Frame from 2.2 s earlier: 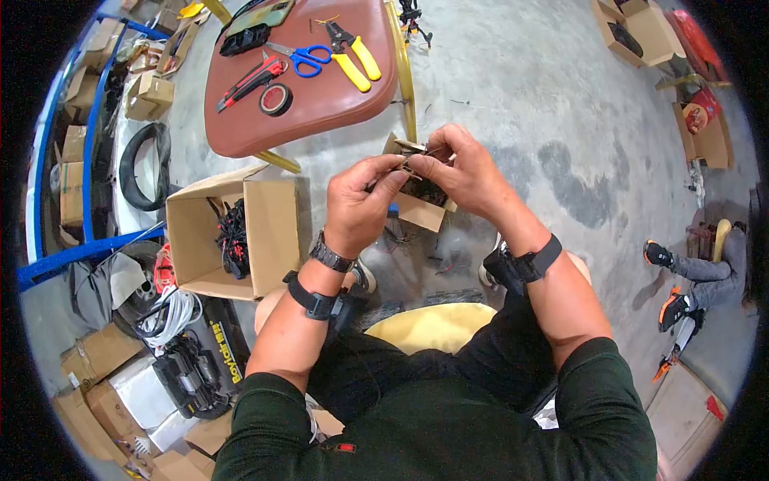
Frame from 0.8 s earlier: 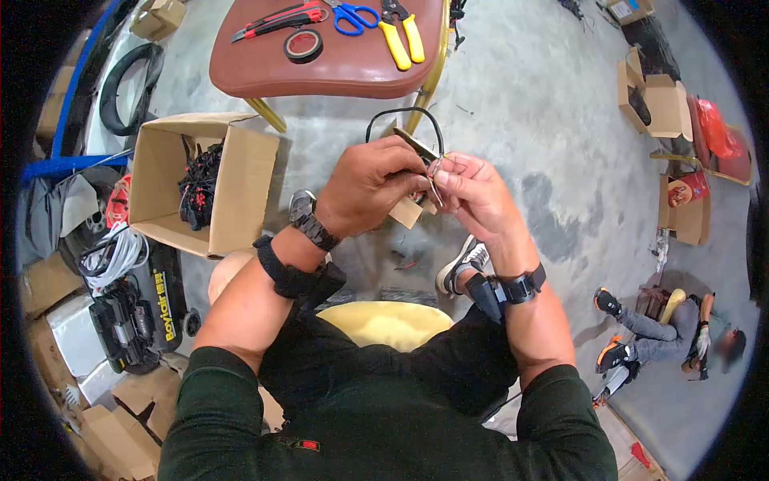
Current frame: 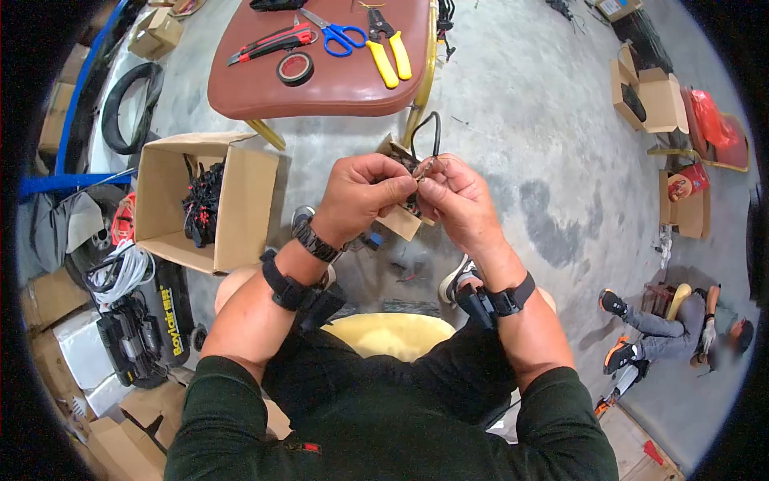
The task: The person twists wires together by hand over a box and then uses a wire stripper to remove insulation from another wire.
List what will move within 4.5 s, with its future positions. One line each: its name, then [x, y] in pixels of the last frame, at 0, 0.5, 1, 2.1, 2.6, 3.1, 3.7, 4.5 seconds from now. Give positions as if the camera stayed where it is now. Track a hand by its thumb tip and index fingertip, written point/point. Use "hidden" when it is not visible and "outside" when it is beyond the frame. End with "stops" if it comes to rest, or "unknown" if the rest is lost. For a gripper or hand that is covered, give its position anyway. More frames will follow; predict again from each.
black cable with blue connector: [367, 237] [381, 226] [368, 249] [364, 202] [340, 218] [368, 167] [357, 262] [368, 216]
black cable with black connector: [435, 118] [435, 140] [443, 125] [433, 214] [499, 236] [503, 165] [424, 232] [443, 226]
left hand: [410, 180]/[409, 183] [410, 184]/[409, 185] [410, 178]/[408, 186] [386, 207]/[383, 207] [337, 223]/[335, 220] [366, 184]/[366, 178] [406, 231]/[405, 240] [404, 224]/[400, 218]
right hand: [424, 182]/[420, 176] [429, 184]/[423, 182] [425, 184]/[420, 181] [426, 227]/[426, 214] [510, 228]/[513, 228] [494, 206]/[499, 201] [428, 242]/[434, 235] [450, 230]/[450, 226]

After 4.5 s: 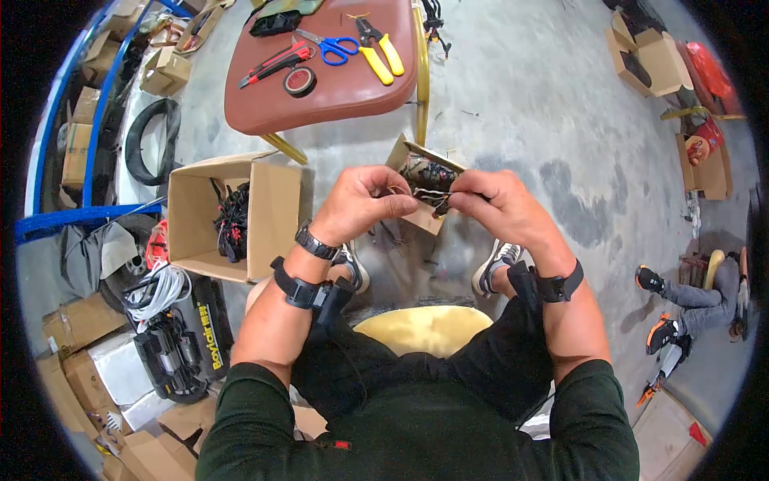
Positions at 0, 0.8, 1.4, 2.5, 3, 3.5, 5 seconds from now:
black cable with blue connector: [379, 198] [389, 176] [386, 198] [388, 173] [388, 173] [378, 150] [387, 121]
black cable with black connector: [449, 198] [462, 188] [470, 207] [428, 182] [430, 182] [440, 222] [455, 202]
left hand: [412, 202]/[409, 197] [398, 162]/[409, 161] [396, 161]/[403, 157] [415, 174]/[414, 162] [416, 175]/[413, 161] [412, 145]/[414, 138] [425, 114]/[415, 106]
right hand: [457, 200]/[458, 199] [471, 155]/[460, 170] [478, 149]/[468, 164] [431, 179]/[428, 187] [432, 175]/[428, 188] [441, 163]/[432, 177] [456, 129]/[453, 139]

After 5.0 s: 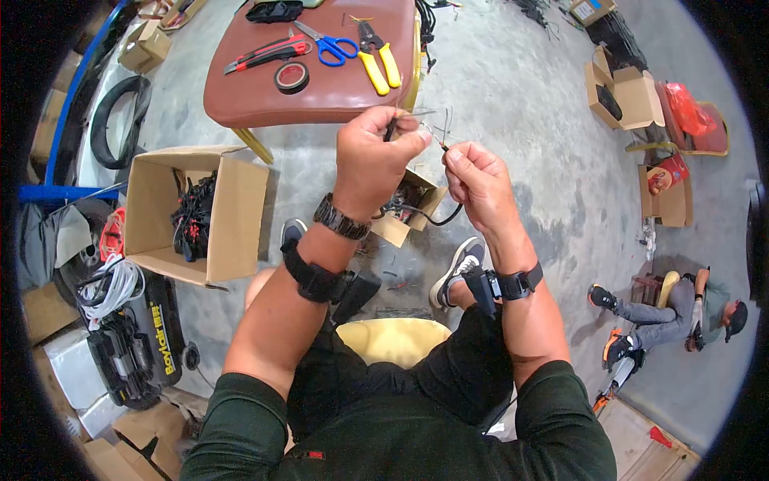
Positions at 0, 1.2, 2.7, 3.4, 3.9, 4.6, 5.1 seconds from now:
black cable with blue connector: [388, 135] [395, 139] [406, 162] [412, 164] [369, 215] [374, 216] [353, 215]
black cable with black connector: [442, 222] [444, 219] [464, 212] [467, 205] [468, 183] [445, 183] [430, 173]
left hand: [428, 134]/[418, 124] [434, 141]/[428, 136] [414, 126]/[427, 126] [431, 148]/[436, 136] [402, 133]/[409, 118] [404, 128]/[410, 115] [402, 142]/[401, 134]
right hand: [453, 152]/[447, 161] [449, 153]/[441, 159] [467, 151]/[462, 155] [468, 149]/[468, 153] [489, 136]/[483, 139] [438, 154]/[437, 159] [435, 168]/[436, 169]

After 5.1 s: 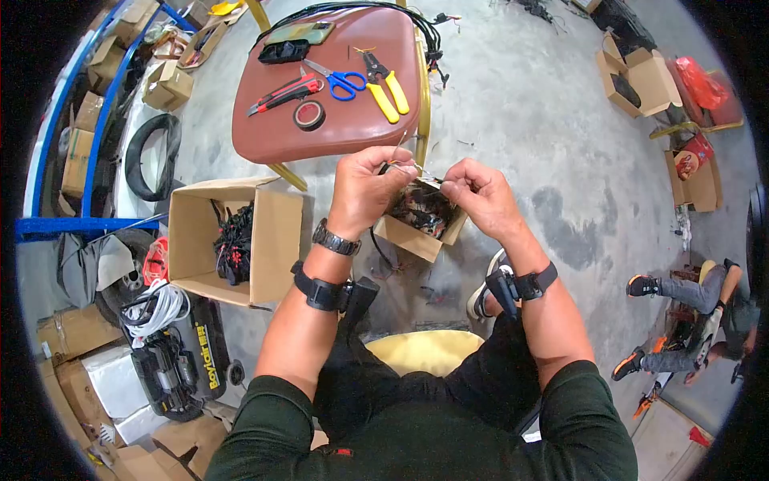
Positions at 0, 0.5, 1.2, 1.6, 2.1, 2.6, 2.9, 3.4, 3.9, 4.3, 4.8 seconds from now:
black cable with blue connector: [374, 238] [377, 242] [376, 242] [380, 247] [377, 248] [387, 254] [408, 203] [410, 237] [402, 218] [401, 223] [406, 211]
black cable with black connector: [442, 192] [445, 199] [471, 209] [469, 217] [454, 202] [471, 229] [455, 233] [448, 213] [444, 218] [466, 225] [472, 228]
left hand: [411, 167]/[410, 160] [413, 181]/[417, 163] [417, 170]/[422, 173] [429, 178]/[429, 177] [426, 180]/[427, 181] [437, 198]/[437, 200] [436, 197]/[436, 201] [427, 188]/[429, 192] [417, 175]/[423, 186] [415, 176]/[431, 170] [425, 184]/[431, 171]
right hand: [446, 187]/[448, 188] [450, 195]/[449, 194] [475, 175]/[472, 177] [464, 178]/[463, 181] [458, 185]/[455, 190] [456, 197]/[443, 193] [456, 193]/[450, 194] [455, 190]/[448, 182] [445, 189]/[434, 170] [458, 176]/[446, 167] [458, 176]/[453, 167]

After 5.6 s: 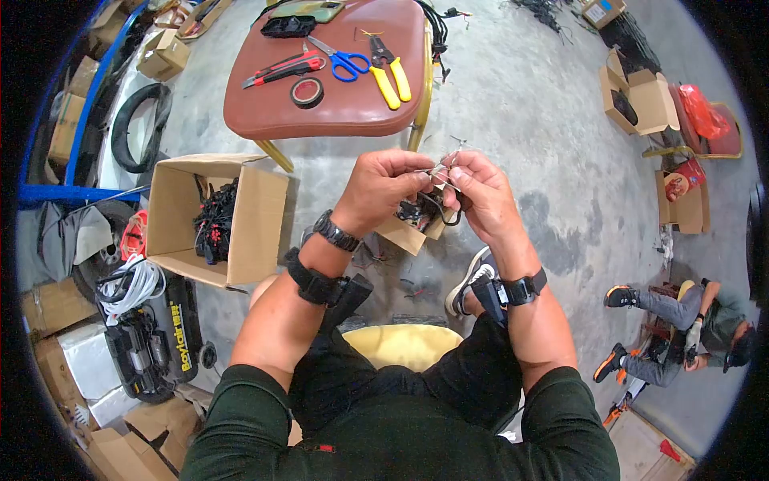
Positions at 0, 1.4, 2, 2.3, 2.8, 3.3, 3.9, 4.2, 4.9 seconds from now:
black cable with blue connector: [415, 192] [421, 183] [421, 184] [422, 185] [412, 185] [409, 190] [413, 190] [340, 187] [403, 188]
left hand: [426, 177]/[434, 167] [430, 182]/[436, 176] [430, 184]/[436, 175] [431, 186]/[439, 178] [430, 190]/[434, 185] [425, 193]/[428, 189] [425, 192]/[429, 189] [420, 196]/[423, 193] [422, 196]/[423, 193]
right hand: [455, 170]/[445, 159] [457, 166]/[447, 163] [451, 172]/[448, 166] [452, 171]/[452, 170] [452, 173]/[455, 170] [442, 185]/[437, 174] [444, 190]/[437, 167] [443, 195]/[433, 177] [440, 204]/[431, 182]

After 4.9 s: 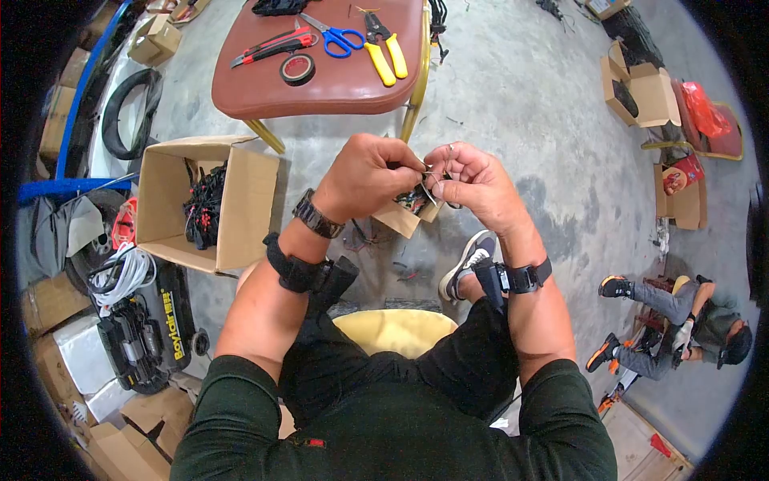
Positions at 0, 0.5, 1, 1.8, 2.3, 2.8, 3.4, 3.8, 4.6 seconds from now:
black cable with blue connector: [396, 167] [336, 163] [400, 166] [334, 169] [403, 173] [394, 163] [402, 170] [398, 166] [398, 161]
black cable with black connector: [452, 204] [460, 212] [456, 211] [455, 214] [454, 215] [452, 209] [459, 211] [450, 224] [456, 210]
right hand: [437, 185]/[427, 161] [441, 177]/[442, 178] [443, 177]/[448, 161] [435, 181]/[430, 175] [440, 181]/[430, 165] [439, 190]/[432, 159] [444, 170]/[446, 174] [444, 171]/[441, 156] [442, 173]/[444, 146]

